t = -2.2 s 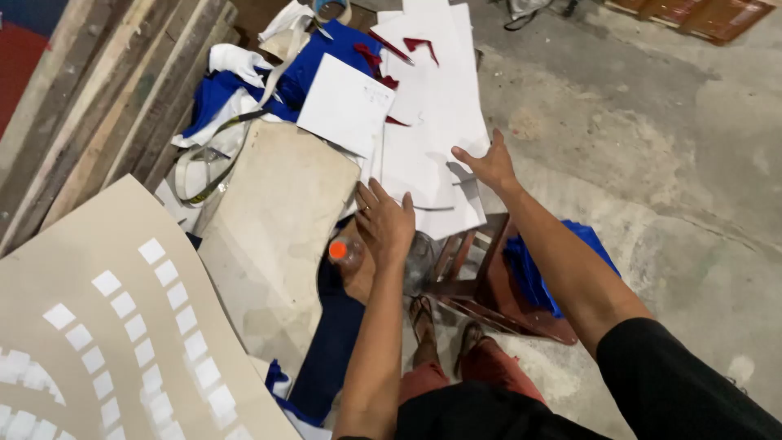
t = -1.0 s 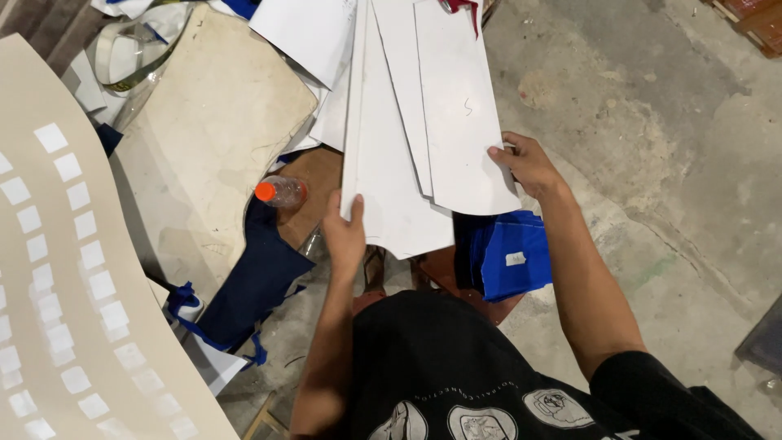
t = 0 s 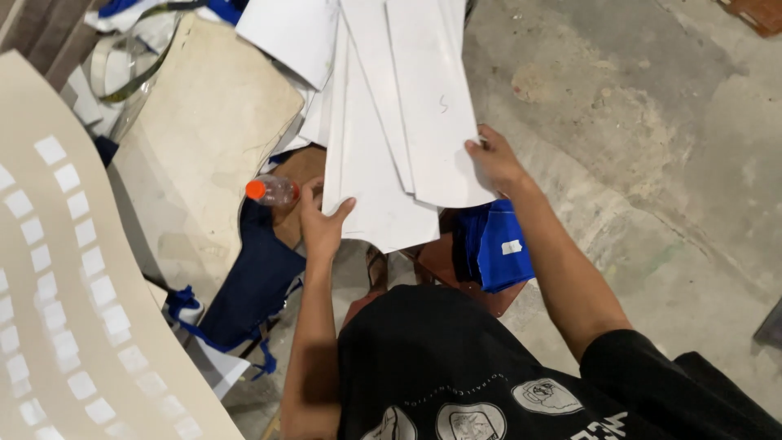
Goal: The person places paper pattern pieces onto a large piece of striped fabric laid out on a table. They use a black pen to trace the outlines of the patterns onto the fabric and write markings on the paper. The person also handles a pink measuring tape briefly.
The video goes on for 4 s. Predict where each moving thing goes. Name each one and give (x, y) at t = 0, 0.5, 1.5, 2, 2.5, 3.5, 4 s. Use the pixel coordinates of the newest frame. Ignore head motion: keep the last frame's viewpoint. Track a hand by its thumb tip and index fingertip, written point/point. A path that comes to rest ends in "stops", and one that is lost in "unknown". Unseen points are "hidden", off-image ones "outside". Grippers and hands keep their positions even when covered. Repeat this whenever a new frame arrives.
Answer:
white XL paper pattern: (367, 122) (396, 102) outside hidden hidden outside outside
white S paper pattern pieces: (430, 100) (539, 106) (414, 55) (394, 60) (391, 79) stops
white L paper pattern: (335, 122) (317, 115) (279, 100) stops
clear bottle with orange cap: (272, 191) (281, 190) (328, 271) (328, 271) (328, 271) hidden hidden
left hand: (353, 198)/(328, 179) (330, 178)/(325, 176) outside unknown
right hand: (466, 142)/(463, 133) (586, 135)/(584, 115) (447, 77)/(446, 70) (378, 105)/(395, 90) (336, 235)/(327, 219) (361, 387)/(359, 379) (378, 433)/(365, 369)

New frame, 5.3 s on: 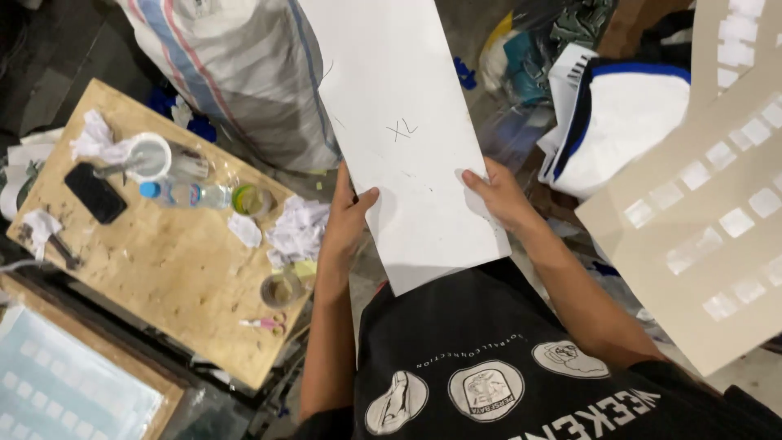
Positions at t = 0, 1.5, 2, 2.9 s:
white XL paper pattern: (397, 110) outside outside outside
left hand: (377, 192)/(356, 152) outside outside outside
right hand: (462, 174)/(456, 162) outside outside outside

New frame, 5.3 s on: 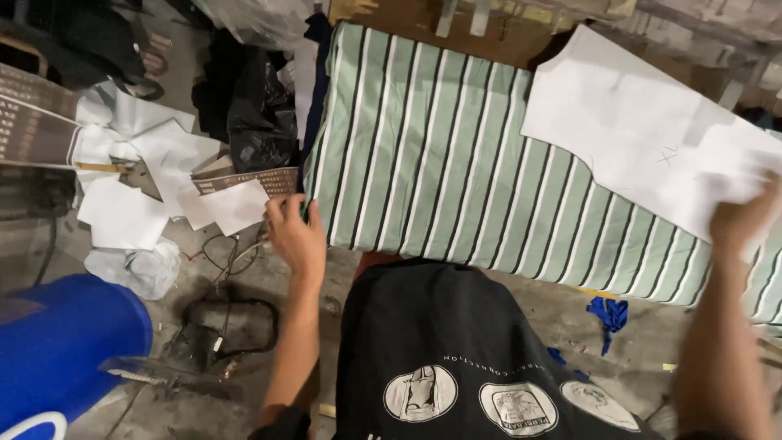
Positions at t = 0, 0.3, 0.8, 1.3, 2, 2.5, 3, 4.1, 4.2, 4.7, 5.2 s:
green striped fabric: (513, 183) (488, 174) (453, 161) (449, 153) (459, 163) (465, 166) (476, 173) (500, 179) (498, 177) (508, 176) (507, 194)
left hand: (318, 202)/(303, 197) (306, 200)/(304, 195) (311, 203)/(305, 184) (291, 195)/(288, 194) (288, 219)/(282, 229) (288, 192)/(297, 170) (303, 262)/(306, 261) (296, 283)/(305, 256) (342, 250)/(349, 231) (364, 151)/(355, 97) (316, 61)/(323, 71)
right hand: (729, 192)/(761, 175) (393, 208)/(394, 195) (345, 173)/(350, 188) (343, 168)/(348, 189) (355, 177)/(348, 181) (367, 175)/(366, 182) (352, 176)/(359, 177) (381, 245)/(394, 220) (389, 234)/(395, 202) (373, 244)/(364, 201) (275, 273)/(250, 236)

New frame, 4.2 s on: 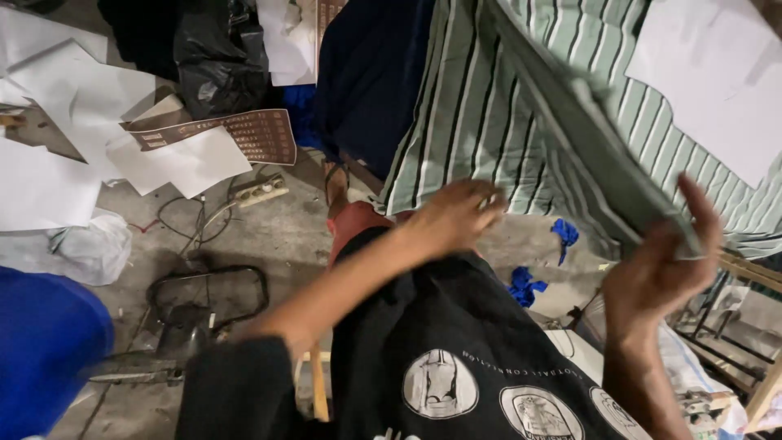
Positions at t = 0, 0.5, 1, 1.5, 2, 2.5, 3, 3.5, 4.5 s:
white XL paper pattern: (715, 73) (715, 73) (715, 73) (715, 73) (715, 73) (744, 93) (613, 82) (602, 56) (558, 59)
green striped fabric: (574, 122) (587, 121) (582, 140) (591, 168) (591, 168) (591, 168) (591, 168) (591, 168) (634, 154)
left hand: (493, 224)/(504, 202) (497, 104)/(500, 33) outside outside (531, 3)/outside (511, 31)/outside outside (505, 34)/outside outside
right hand: (670, 218)/(680, 183) (693, 237)/(710, 192) (452, 263)/(423, 225) (433, 262)/(415, 240) (719, 171)/(701, 173) (751, 141)/(746, 133) (653, 139)/(643, 135) (632, 123)/(603, 134) outside

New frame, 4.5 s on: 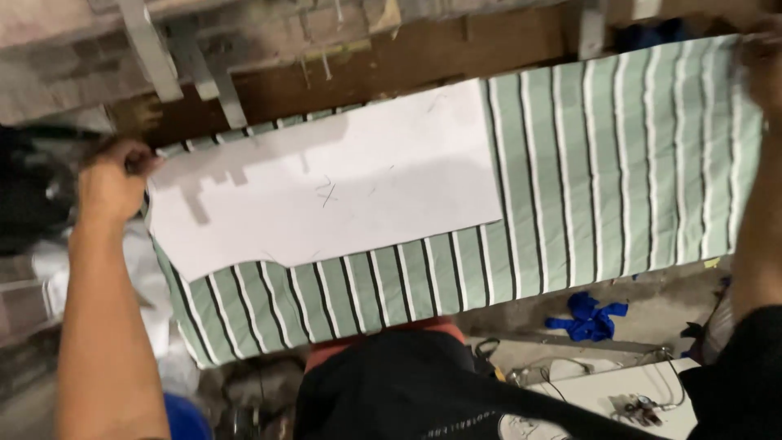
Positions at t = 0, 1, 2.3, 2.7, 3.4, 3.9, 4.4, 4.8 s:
white XL paper pattern: (330, 181) (321, 176) (328, 192) (312, 194) stops
green striped fabric: (513, 208) (445, 259) (411, 271) (411, 271) (392, 286) (382, 299) (422, 310) (414, 326)
left hand: (162, 164)/(145, 157) (129, 172)/(112, 172) (234, 249)/(166, 209) (205, 366)/(150, 362) (232, 388)/(234, 379) (222, 389)/(229, 384) (210, 389)/(188, 378) (187, 402)/(180, 383)
right hand: (750, 49)/(748, 31) (635, 136)/(647, 124) (487, 179)/(497, 174) (477, 289)/(517, 283) (515, 314)/(502, 296) (522, 328)/(524, 311) (538, 324)/(535, 327) (556, 334)/(550, 336)

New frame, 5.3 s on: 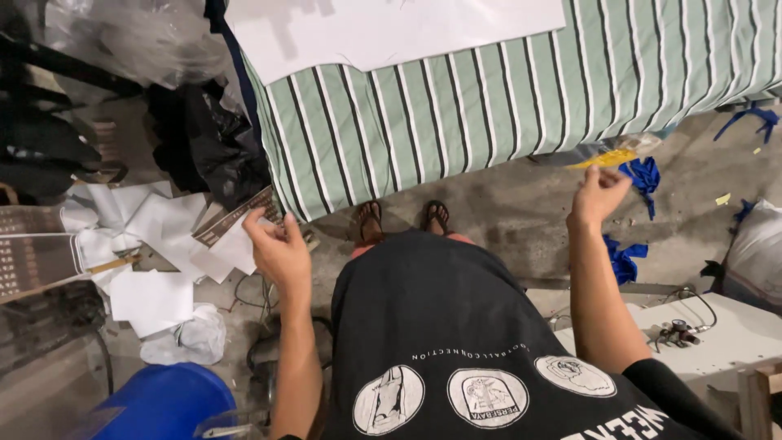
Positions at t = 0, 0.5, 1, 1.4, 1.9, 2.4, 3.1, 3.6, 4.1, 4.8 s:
white XL paper pattern: (391, 27) (391, 27) (391, 27) (391, 27) (391, 27) (391, 27) (391, 27) outside outside outside
left hand: (292, 215)/(263, 206) (331, 99)/(301, 62) (334, 99)/(301, 59) (333, 99)/(300, 60) (329, 99)/(296, 60) (326, 99)/(295, 64) (325, 101)/(295, 65) outside outside outside
right hand: (591, 163)/(601, 169) (490, 81)/(519, 27) (484, 75)/(508, 27) (483, 73)/(507, 27) (483, 73)/(508, 25) (481, 77)/(506, 29) (482, 76)/(505, 31) (505, 66)/(542, 22) (505, 60)/(539, 16) (508, 57)/(539, 15)

